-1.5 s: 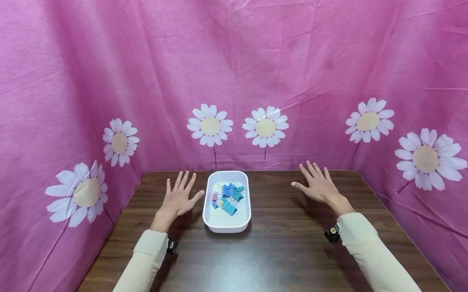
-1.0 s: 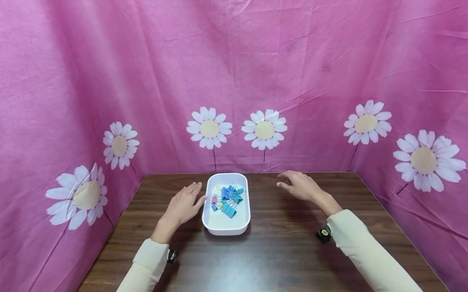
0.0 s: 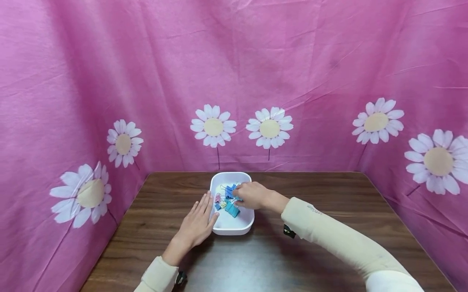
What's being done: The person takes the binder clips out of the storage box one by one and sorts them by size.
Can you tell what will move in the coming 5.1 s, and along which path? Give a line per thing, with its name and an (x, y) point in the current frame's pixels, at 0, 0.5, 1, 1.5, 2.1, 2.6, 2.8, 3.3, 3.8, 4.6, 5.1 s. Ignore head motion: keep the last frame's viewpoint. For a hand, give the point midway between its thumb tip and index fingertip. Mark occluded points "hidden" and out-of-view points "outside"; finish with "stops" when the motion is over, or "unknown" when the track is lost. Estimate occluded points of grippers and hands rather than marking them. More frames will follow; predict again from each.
large teal binder clip: (232, 210) (232, 210) (235, 214) (231, 207) (236, 196) (241, 192) (243, 186) (258, 178) (269, 176) (272, 178) (272, 182)
right hand: (239, 203) (234, 208) (236, 216) (236, 210) (236, 202) (244, 188) (249, 182) (266, 175) (277, 173) (281, 176) (280, 181)

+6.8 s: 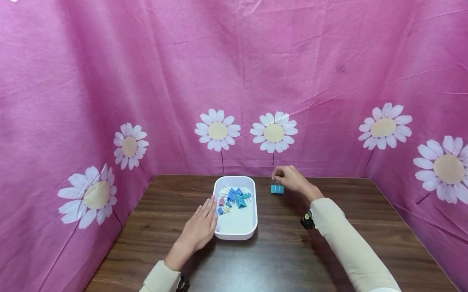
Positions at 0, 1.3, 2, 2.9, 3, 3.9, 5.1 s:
large blue binder clip: (232, 195) (232, 195) (232, 195) (231, 196) (231, 196) (235, 189) (248, 180)
right hand: (278, 179) (235, 182) (230, 192) (231, 194) (231, 193) (238, 184) (254, 177)

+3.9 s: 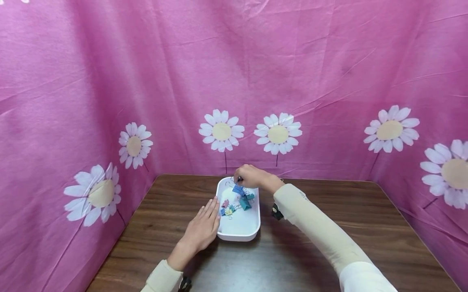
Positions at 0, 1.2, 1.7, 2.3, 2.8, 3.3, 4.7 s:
large blue binder clip: (238, 190) (252, 181) (265, 178) (285, 178) (298, 181) (305, 181) (303, 193)
right hand: (241, 185) (257, 178) (273, 175) (294, 176) (308, 178) (315, 180) (313, 192)

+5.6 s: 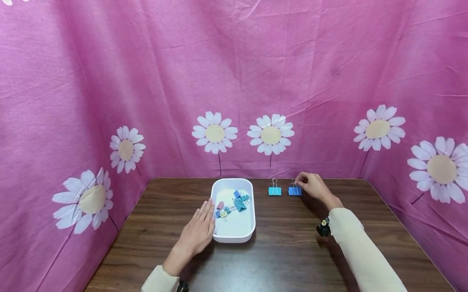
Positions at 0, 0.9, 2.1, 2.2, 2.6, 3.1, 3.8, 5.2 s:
large teal binder clip: (240, 205) (240, 205) (240, 205) (240, 205) (239, 204) (241, 206) (241, 201) (273, 180)
right hand: (302, 184) (266, 176) (240, 201) (241, 204) (242, 210) (242, 206) (242, 199) (281, 176)

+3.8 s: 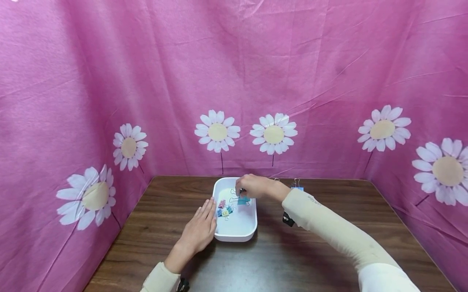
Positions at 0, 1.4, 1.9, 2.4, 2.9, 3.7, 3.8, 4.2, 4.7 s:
large teal binder clip: (244, 200) (276, 179) (291, 179) (305, 180) (314, 181) (316, 186) (316, 188) stops
right hand: (244, 198) (283, 175) (301, 176) (316, 177) (325, 178) (327, 184) (328, 185) (328, 188) (326, 191)

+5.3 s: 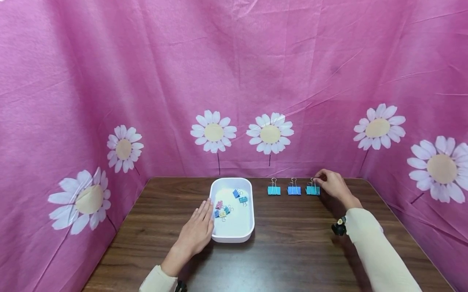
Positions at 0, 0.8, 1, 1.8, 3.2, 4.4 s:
right hand: (321, 180) (263, 178) (251, 183) (225, 194) (225, 209) (230, 198)

